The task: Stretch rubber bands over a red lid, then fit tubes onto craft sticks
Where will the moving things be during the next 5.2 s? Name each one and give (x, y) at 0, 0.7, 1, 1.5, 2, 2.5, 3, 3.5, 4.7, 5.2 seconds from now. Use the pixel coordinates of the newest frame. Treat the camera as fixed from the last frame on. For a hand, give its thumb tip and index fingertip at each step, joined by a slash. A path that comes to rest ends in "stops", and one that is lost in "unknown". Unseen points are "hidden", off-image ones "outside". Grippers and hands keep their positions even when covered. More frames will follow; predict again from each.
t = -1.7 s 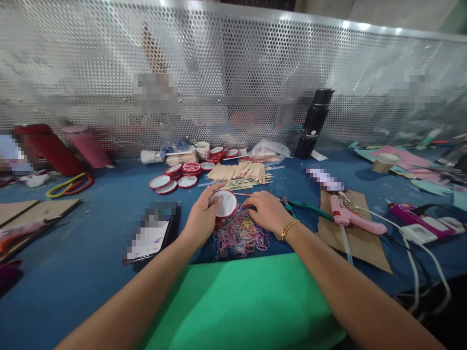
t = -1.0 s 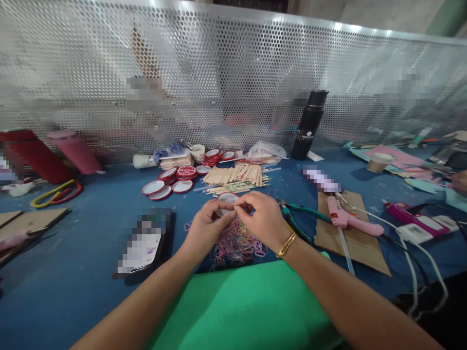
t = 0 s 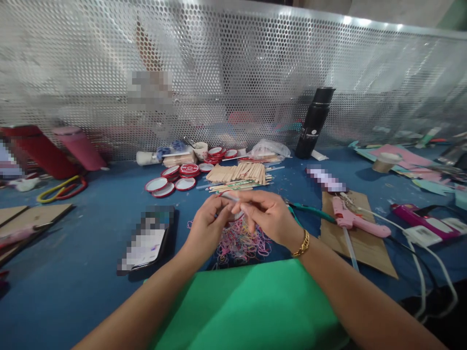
red lid with white inside: (231, 202) (236, 216) (237, 218) (241, 217) (246, 218) (244, 216) (239, 212) (230, 202) (247, 204) (247, 204)
pale rubber band: (236, 203) (238, 217) (238, 219) (240, 220) (234, 220) (235, 218) (232, 215) (224, 205) (246, 204) (246, 205)
left hand: (234, 205)/(236, 212) (238, 203)/(232, 214) (238, 205)/(233, 214) (238, 214)/(236, 220) (247, 214)/(242, 219) (244, 212)/(238, 221) (240, 208)/(239, 208) (230, 200)/(229, 198) (245, 221)/(240, 189) (242, 222)/(239, 189)
right hand: (241, 207)/(230, 197) (227, 243)/(229, 194) (225, 244)/(230, 199) (228, 253)/(232, 200) (227, 259)/(232, 201) (229, 264)/(233, 197) (226, 241)/(233, 197) (243, 197)/(244, 196) (257, 187)/(241, 180) (257, 187)/(241, 183)

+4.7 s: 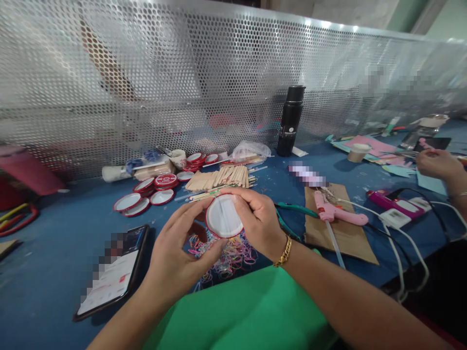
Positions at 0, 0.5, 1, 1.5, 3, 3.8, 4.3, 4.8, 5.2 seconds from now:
red lid with white inside: (225, 216) (226, 216) (223, 221) (223, 215) (208, 211) (203, 209) stops
pale rubber band: (224, 217) (224, 217) (222, 222) (226, 218) (208, 212) (203, 209) (205, 209) hidden hidden
pink rubber band: hidden hidden hidden hidden hidden hidden hidden (231, 215) (222, 220)
left hand: (224, 235)/(217, 201) (222, 236)/(216, 201) (230, 237)/(216, 201) (225, 231)/(212, 193) (214, 215)/(204, 195) (217, 217)/(198, 191) (219, 219)/(200, 192) (213, 215)/(209, 198) (222, 221)/(219, 207)
right hand: (234, 197)/(216, 191) (233, 196)/(217, 194) (230, 201)/(213, 198) (232, 198)/(217, 192) (243, 214)/(239, 218) (245, 214)/(242, 219) (243, 222)/(241, 227) (234, 215)/(234, 214) (225, 223)/(227, 220)

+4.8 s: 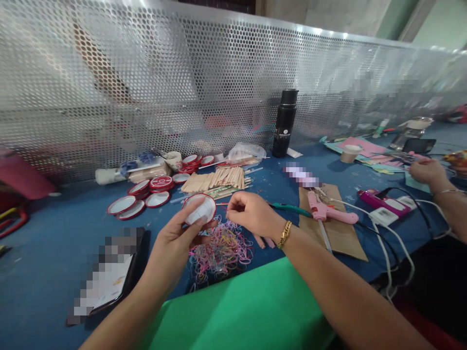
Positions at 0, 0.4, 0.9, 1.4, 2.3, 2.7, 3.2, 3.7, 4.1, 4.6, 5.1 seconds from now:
red lid with white inside: (199, 210) (200, 209) (202, 212) (198, 211) (200, 215) (209, 228) (210, 231) (211, 232) (211, 231) (200, 224) (216, 218)
pink rubber band: (227, 217) (218, 222) (215, 222) (215, 217) (219, 217) (208, 228) (203, 234) (201, 238) (200, 235) (194, 226) (214, 218)
left hand: (209, 217)/(205, 200) (217, 223)/(215, 209) (214, 224)/(212, 230) (209, 224)/(209, 229) (202, 212)/(193, 196) (200, 216)/(200, 230) (201, 217)/(204, 228) (204, 218)/(206, 230) (201, 218)/(202, 231) (191, 212)/(192, 227) (212, 228)/(209, 201)
right hand: (229, 216)/(230, 215) (220, 225)/(222, 222) (217, 223)/(220, 220) (215, 218)/(222, 214) (209, 232)/(218, 179) (207, 257)/(201, 203) (202, 269)/(199, 210) (197, 282)/(197, 215) (197, 270)/(198, 214) (213, 205)/(207, 208) (227, 200)/(212, 199)

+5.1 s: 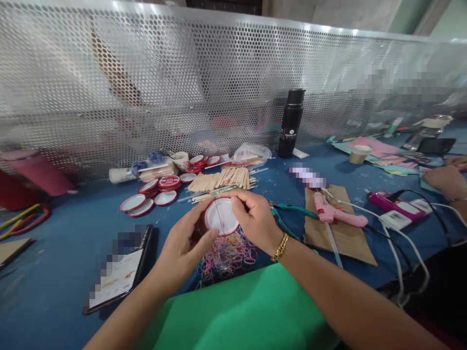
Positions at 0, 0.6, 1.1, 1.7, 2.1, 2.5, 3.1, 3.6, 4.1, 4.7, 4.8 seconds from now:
red lid with white inside: (222, 217) (224, 217) (222, 217) (213, 232) (213, 233) (215, 231) (213, 233) (217, 224) (208, 218) stops
pink rubber band: (220, 217) (222, 217) (221, 218) (212, 233) (213, 235) (215, 233) (213, 236) (216, 225) (205, 218) stops
left hand: (218, 226)/(215, 200) (217, 237)/(217, 202) (215, 228)/(213, 201) (202, 215)/(202, 220) (197, 218)/(197, 225) (202, 217)/(202, 218) (202, 214)/(205, 213) (230, 239)/(216, 203) (221, 231)/(208, 197) stops
right hand: (233, 199)/(218, 198) (233, 199)/(220, 199) (234, 201)/(219, 199) (223, 214)/(218, 215) (223, 214)/(218, 215) (225, 211)/(220, 212) (225, 213)/(219, 214) (228, 203)/(223, 208) (221, 236)/(212, 200) stops

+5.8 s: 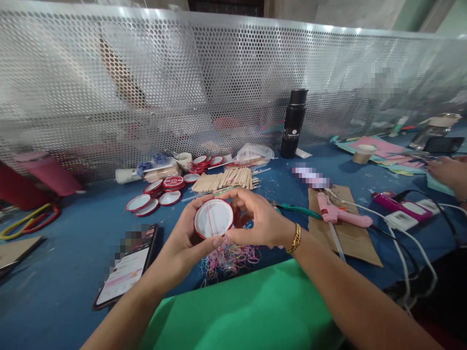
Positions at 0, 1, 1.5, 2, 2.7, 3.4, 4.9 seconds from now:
red lid with white inside: (214, 220) (218, 225) (216, 222) (226, 211) (223, 213) (218, 215) (222, 208)
pink rubber band: (210, 221) (214, 225) (212, 223) (225, 211) (222, 213) (217, 215) (222, 208)
left hand: (227, 234)/(216, 200) (229, 242)/(220, 204) (226, 238)/(216, 200) (227, 230)/(219, 196) (212, 215)/(217, 214) (208, 215)/(210, 226) (222, 222)/(214, 196)
right hand: (226, 238)/(219, 203) (227, 236)/(226, 207) (224, 233)/(226, 204) (237, 206)/(229, 199) (229, 200)/(227, 212) (222, 199)/(230, 215) (229, 211)/(220, 193)

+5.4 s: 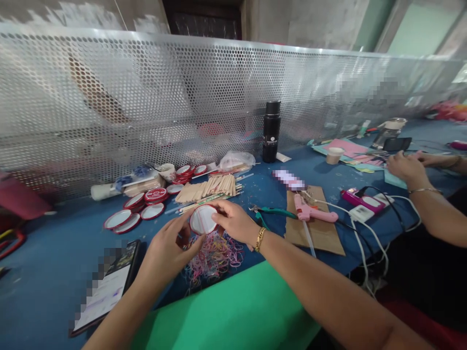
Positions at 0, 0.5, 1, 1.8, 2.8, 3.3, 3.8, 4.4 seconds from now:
red lid with white inside: (204, 220) (206, 228) (203, 230) (202, 228) (173, 226) stops
pink rubber band: (203, 220) (205, 228) (204, 230) (202, 228) (173, 226) stops
left hand: (204, 234)/(199, 209) (211, 241)/(202, 211) (206, 242)/(203, 215) (203, 243)/(199, 214) (170, 216)/(173, 214) (171, 223)/(172, 217) unknown
right hand: (211, 218)/(201, 211) (210, 216)/(212, 225) (210, 215)/(199, 214) (213, 212)/(205, 215) (237, 186)/(229, 189) (222, 198)/(217, 204) (222, 199)/(217, 204) (227, 192)/(222, 199)

